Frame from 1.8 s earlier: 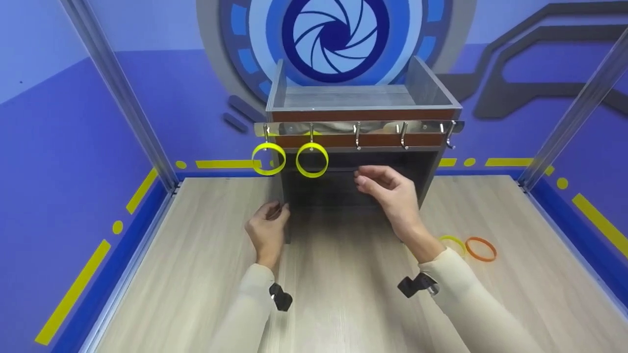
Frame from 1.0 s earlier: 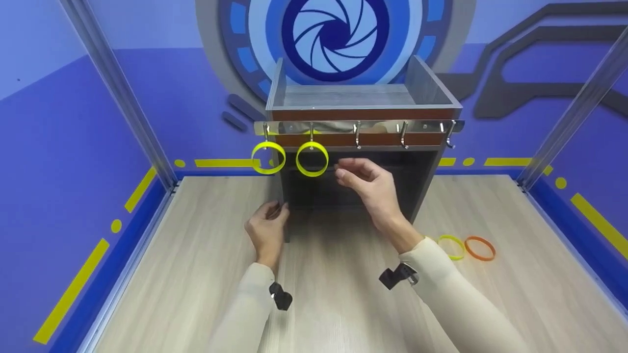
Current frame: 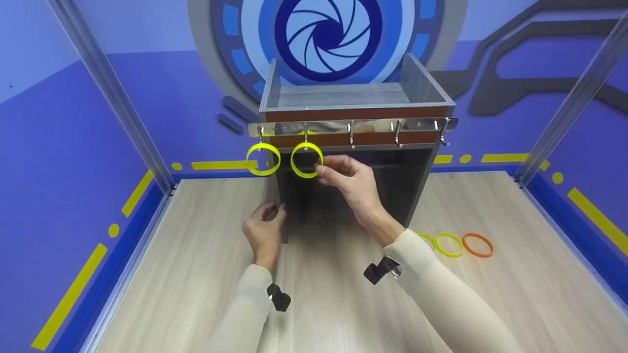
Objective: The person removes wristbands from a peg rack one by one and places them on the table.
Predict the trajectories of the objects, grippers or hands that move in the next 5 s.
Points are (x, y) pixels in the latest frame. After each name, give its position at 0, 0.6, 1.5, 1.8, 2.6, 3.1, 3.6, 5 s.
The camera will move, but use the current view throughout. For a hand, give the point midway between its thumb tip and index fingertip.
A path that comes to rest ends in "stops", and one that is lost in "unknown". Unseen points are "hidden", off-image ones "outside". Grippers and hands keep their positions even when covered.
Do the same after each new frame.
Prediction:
yellow wristband: (306, 160) (305, 161) (308, 159) (313, 164) (345, 178) (364, 185) (379, 193) (425, 237)
right hand: (322, 172) (323, 167) (326, 167) (331, 171) (362, 184) (381, 191) (395, 200) (440, 242)

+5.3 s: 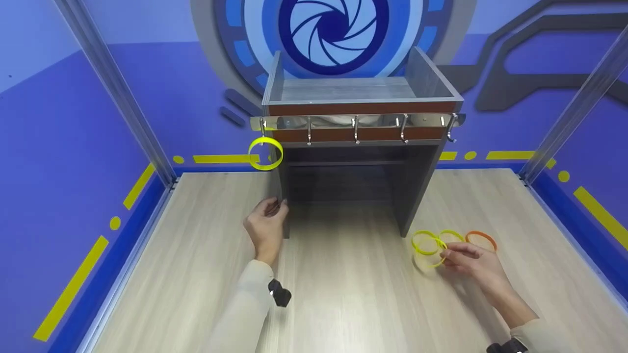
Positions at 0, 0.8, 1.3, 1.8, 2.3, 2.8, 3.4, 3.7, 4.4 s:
yellow wristband: (429, 249) (433, 268) stops
right hand: (446, 252) (451, 261) (436, 239) (414, 220) (390, 207) (371, 191) (350, 176) (338, 169) (315, 165)

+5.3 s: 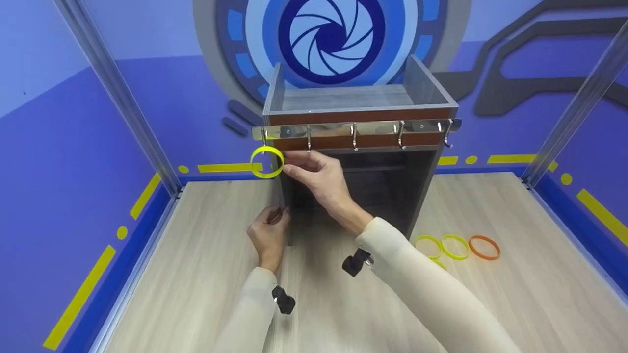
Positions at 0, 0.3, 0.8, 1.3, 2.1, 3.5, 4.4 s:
yellow wristband: (267, 162) (265, 162) (263, 164) (267, 164) (277, 154) (274, 144) (316, 117)
right hand: (289, 166) (286, 168) (282, 170) (284, 168) (296, 164) (296, 153) (336, 130)

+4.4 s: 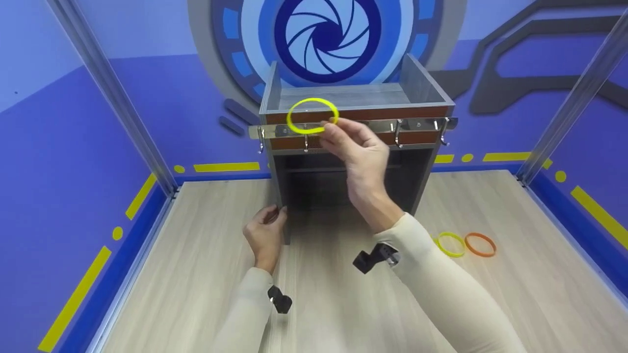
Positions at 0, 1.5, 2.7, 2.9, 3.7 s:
yellow wristband: (313, 116) (444, 143) (472, 211) (470, 227) (461, 268)
right hand: (333, 129) (462, 158) (488, 219) (486, 232) (475, 263)

